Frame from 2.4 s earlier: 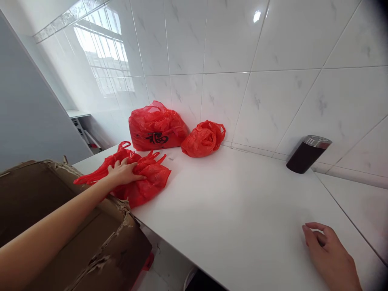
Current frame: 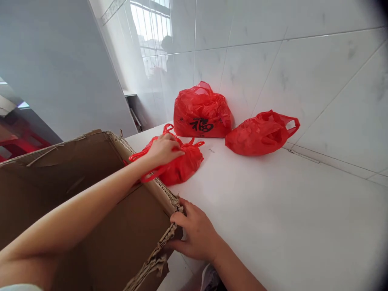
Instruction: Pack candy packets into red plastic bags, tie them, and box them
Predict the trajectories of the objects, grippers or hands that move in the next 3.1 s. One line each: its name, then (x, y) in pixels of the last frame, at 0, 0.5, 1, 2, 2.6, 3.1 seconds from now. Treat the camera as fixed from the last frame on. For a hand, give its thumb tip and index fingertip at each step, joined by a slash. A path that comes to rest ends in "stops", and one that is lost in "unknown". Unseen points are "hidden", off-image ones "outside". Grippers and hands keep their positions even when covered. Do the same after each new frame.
tied red bag of candy: (173, 160) (102, 170) (119, 182) (118, 181) (118, 181) hidden
tied red bag of candy: (187, 165) (187, 165) (187, 165) (165, 119) (115, 208) (127, 183)
left hand: (186, 152)/(181, 152) (95, 151)/(107, 154) (124, 177)/(122, 175) (148, 118)/(154, 120) (123, 194)/(122, 194) (127, 164)/(124, 161)

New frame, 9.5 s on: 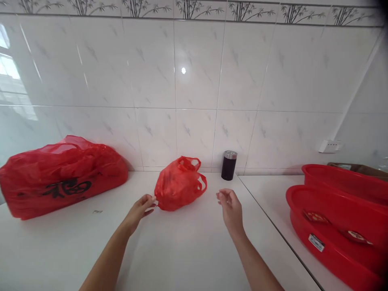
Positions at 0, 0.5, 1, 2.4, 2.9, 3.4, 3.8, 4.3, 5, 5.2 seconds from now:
medium red plastic carrier bag: (178, 184) (193, 195) (189, 215) hidden hidden hidden (151, 190) stops
bunch of crumpled red plastic bags: hidden hidden (206, 204) (212, 182) (222, 182) (207, 180) stops
small red plastic bag: hidden hidden hidden (211, 236) (211, 236) (211, 236) (211, 236) (214, 233) (223, 248) (225, 243)
left hand: (152, 196)/(151, 201) (168, 193)/(173, 196) (182, 206)/(183, 196) unknown
right hand: (220, 193)/(218, 193) (222, 187)/(212, 194) (190, 219)/(191, 213) (229, 187)/(226, 186) (190, 220)/(194, 196) (225, 194)/(224, 188) (227, 190)/(232, 181) (223, 221)/(226, 219) (243, 231)/(240, 224) (272, 228)/(272, 232)

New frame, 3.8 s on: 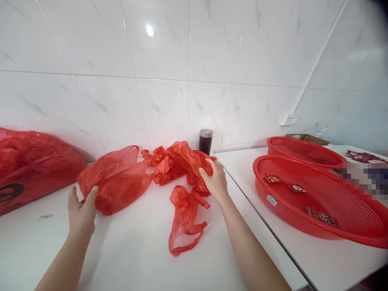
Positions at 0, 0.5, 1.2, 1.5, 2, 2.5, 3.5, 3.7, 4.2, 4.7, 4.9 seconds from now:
small red plastic bag: (186, 217) (189, 212) (193, 227) (197, 221) (201, 234) (196, 228) (215, 229) (215, 229) (217, 222) (223, 222) (216, 225)
left hand: (102, 184)/(79, 183) (176, 226)/(183, 209) (172, 211)/(180, 202) (162, 206)/(167, 199) (183, 225)/(183, 211) (143, 224)/(148, 204) (180, 240)/(179, 241) (174, 236)/(173, 240) (221, 237)/(223, 226) (209, 247)/(213, 248) (193, 225)/(193, 228)
right hand: (201, 170)/(206, 160) (197, 200)/(200, 197) (213, 207)/(211, 200) (240, 198)/(239, 201) (231, 236)/(217, 214) (257, 224)/(241, 211) (253, 250)/(254, 249) (263, 235)/(261, 244) (259, 215)/(251, 213) (260, 200)/(252, 200) (249, 207)/(241, 206)

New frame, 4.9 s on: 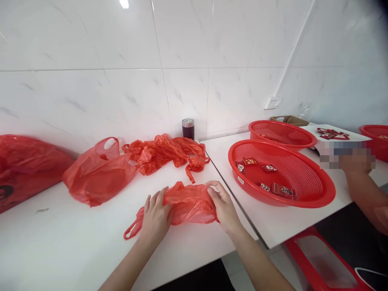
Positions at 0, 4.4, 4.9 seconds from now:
small red plastic bag: (185, 205) (196, 209) (192, 213)
handful of red candy packets: (267, 175) (267, 175) (194, 194)
right hand: (210, 188)/(205, 189) (243, 172)/(236, 170) (204, 197)/(193, 184)

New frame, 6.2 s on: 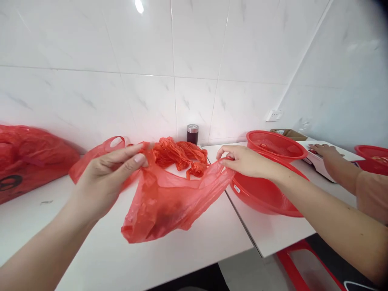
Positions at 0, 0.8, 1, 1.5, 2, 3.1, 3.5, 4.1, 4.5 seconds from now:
small red plastic bag: (170, 204) (160, 193) (157, 191) (164, 190) (151, 206) (159, 206) (156, 210) (83, 221) (25, 229)
small crumpled red plastic bag: (196, 169) (196, 169) (196, 169) (196, 169) (196, 169) (196, 169) (196, 169) (197, 172) (192, 176)
left hand: (135, 151)/(138, 146) (163, 145)/(158, 160) (160, 151)/(159, 167) (153, 172)/(165, 169) (120, 200)/(121, 215) (136, 193)/(136, 198) (134, 193)/(136, 186) unknown
right hand: (223, 161)/(219, 162) (159, 147)/(155, 142) (170, 163)/(166, 159) (164, 167)/(159, 168) (193, 171)/(193, 181) (184, 196)/(195, 198) (187, 196)/(191, 197) (201, 173)/(203, 166) (200, 172)/(200, 172)

